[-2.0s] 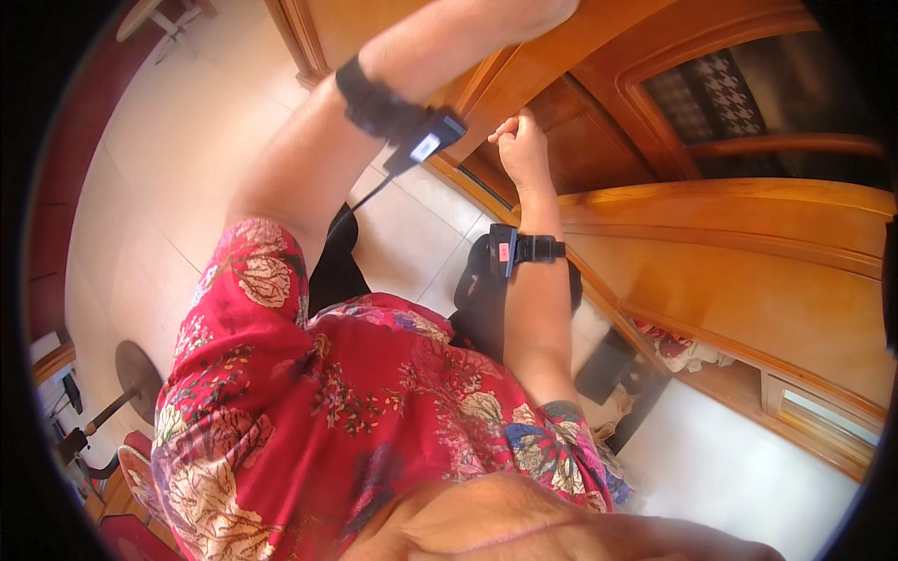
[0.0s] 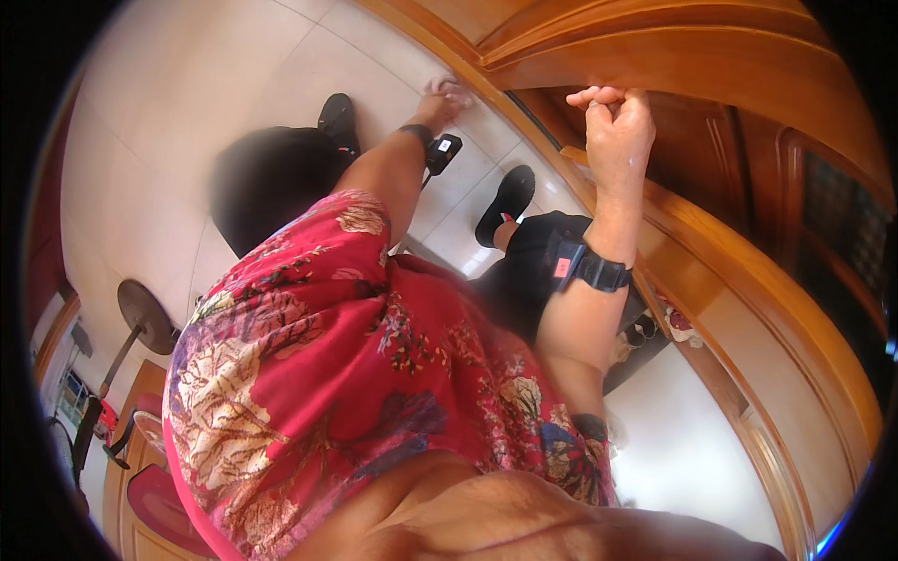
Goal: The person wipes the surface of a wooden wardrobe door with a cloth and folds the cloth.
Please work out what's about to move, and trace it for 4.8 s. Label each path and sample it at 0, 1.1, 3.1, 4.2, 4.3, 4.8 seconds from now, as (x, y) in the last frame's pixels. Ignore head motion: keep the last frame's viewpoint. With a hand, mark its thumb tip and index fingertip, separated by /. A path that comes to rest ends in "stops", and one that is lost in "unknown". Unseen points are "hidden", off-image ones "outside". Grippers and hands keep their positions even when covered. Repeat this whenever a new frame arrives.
pink cleaning cloth: (449, 88) (473, 22) (470, 25) (590, 40) (584, 44) (613, 135)
left hand: (454, 92)/(454, 79) (472, 24)/(476, 27) (498, 39)/(498, 34) (562, 8)/(601, 15) (564, 15)/(591, 19) (559, 42)/(568, 70)
right hand: (598, 97)/(599, 97) (601, 57)/(601, 55) (595, 57)/(595, 41) (603, 81)/(631, 64) (585, 80)/(621, 61) (680, 103)/(664, 93)

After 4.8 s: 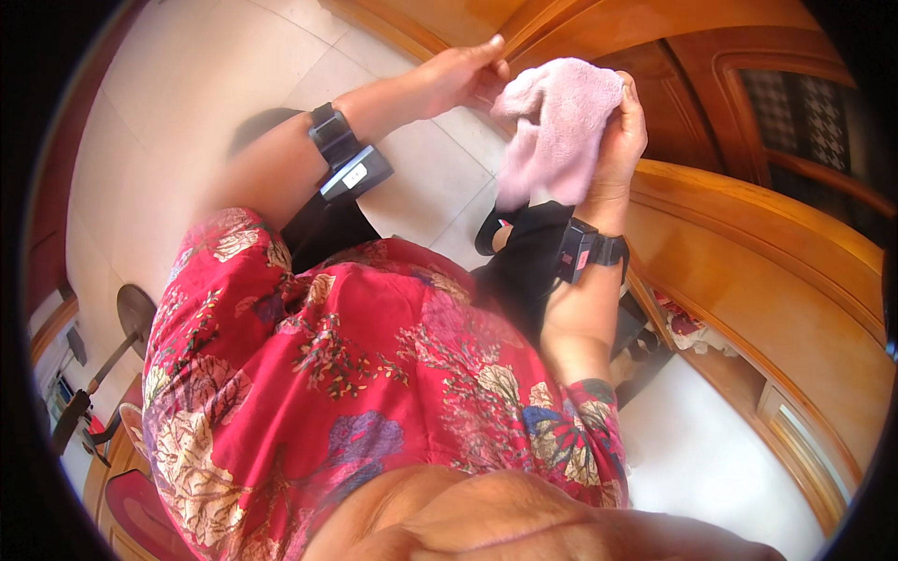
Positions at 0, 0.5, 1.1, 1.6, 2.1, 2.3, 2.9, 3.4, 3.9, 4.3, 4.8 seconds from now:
pink cleaning cloth: (561, 123) (573, 106) (562, 74) (532, 77) (551, 59) (604, 122) (589, 145) (525, 99) (522, 104) (515, 91) (520, 111)
left hand: (506, 48)/(518, 74) (523, 83)/(561, 72) (467, 21)/(489, 10) (491, 52)/(510, 23) (481, 68)/(498, 47) (521, 137)/(542, 129) (554, 95)/(556, 97) (528, 75)/(536, 70) (528, 81)/(537, 76) (524, 68)/(533, 71) (529, 93)/(540, 99)
right hand: (622, 82)/(603, 75) (645, 96)/(603, 72) (625, 94)/(629, 96) (606, 86)/(603, 84) (618, 89)/(626, 85) (652, 101)/(655, 97) (574, 85)/(569, 56) (581, 86)/(580, 70) (560, 84)/(563, 74) (550, 100)/(557, 99) (546, 84)/(552, 79)

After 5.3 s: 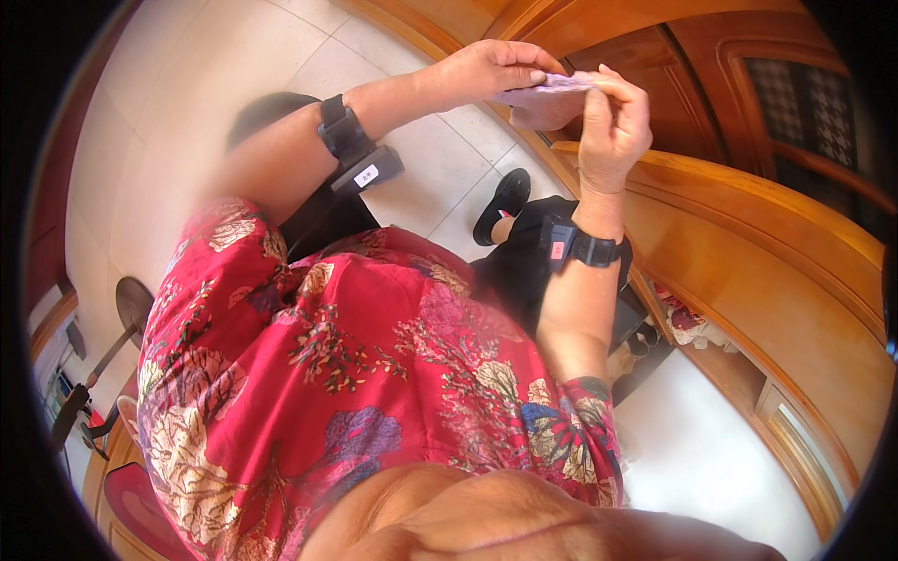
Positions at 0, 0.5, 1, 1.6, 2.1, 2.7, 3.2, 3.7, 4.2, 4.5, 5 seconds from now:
pink cleaning cloth: (550, 98) (594, 116) (593, 121) (587, 99) (560, 75) (529, 84) (511, 94) (500, 83) (518, 84) (536, 88) (544, 82)
left hand: (543, 75)/(557, 79) (537, 72)/(561, 75) (532, 108)/(543, 99) (526, 63)/(530, 59) outside (506, 58)/(532, 46) (504, 66)/(518, 69) (503, 38)/(533, 67) (513, 41)/(535, 54) (526, 69)/(539, 66) (522, 64)/(544, 51)
right hand: (595, 84)/(597, 79) (665, 103)/(664, 98) (657, 103)/(659, 99) (664, 102)/(665, 99) (656, 94)/(654, 91) (583, 89)/(581, 78) (538, 76)/(552, 58) (498, 87)/(510, 55) (553, 78)/(550, 80) (564, 75)/(562, 79) (552, 83)/(562, 67)

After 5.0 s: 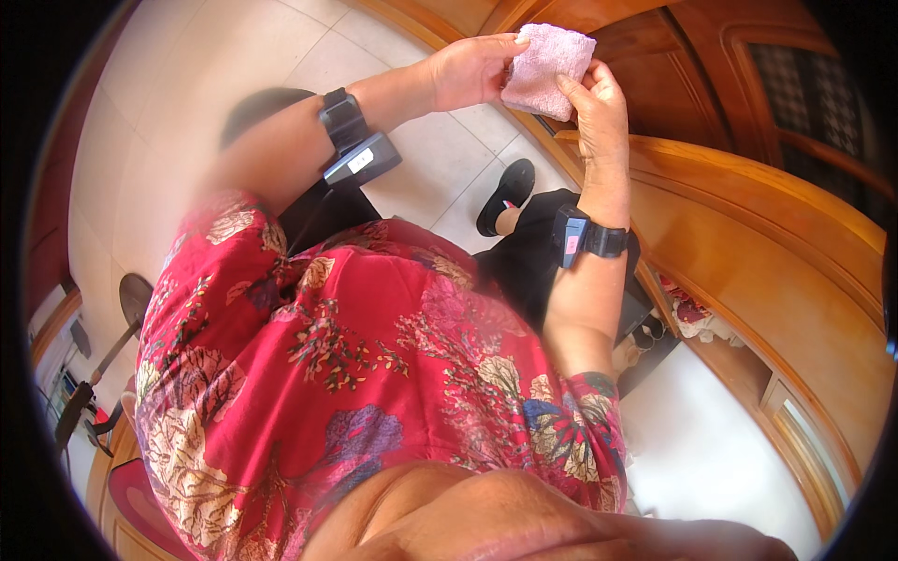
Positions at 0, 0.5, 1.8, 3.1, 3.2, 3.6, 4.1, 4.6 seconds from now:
pink cleaning cloth: (547, 70) (527, 65) (537, 62) (532, 72) (531, 72) (520, 78) (544, 64) (544, 79)
left hand: (524, 52)/(547, 39) (517, 57)/(534, 46) (511, 52)/(533, 33) (522, 42)/(535, 39) (517, 44)/(534, 41) (527, 64)/(529, 45) (530, 37)/(549, 40) (512, 39)/(535, 40)
right hand: (556, 72)/(565, 55) (523, 87)/(530, 64) (556, 69)/(558, 57) (551, 61)/(553, 52) (550, 62)/(552, 52) (535, 69)/(543, 52) (569, 72)/(569, 48) (576, 85)/(563, 80)

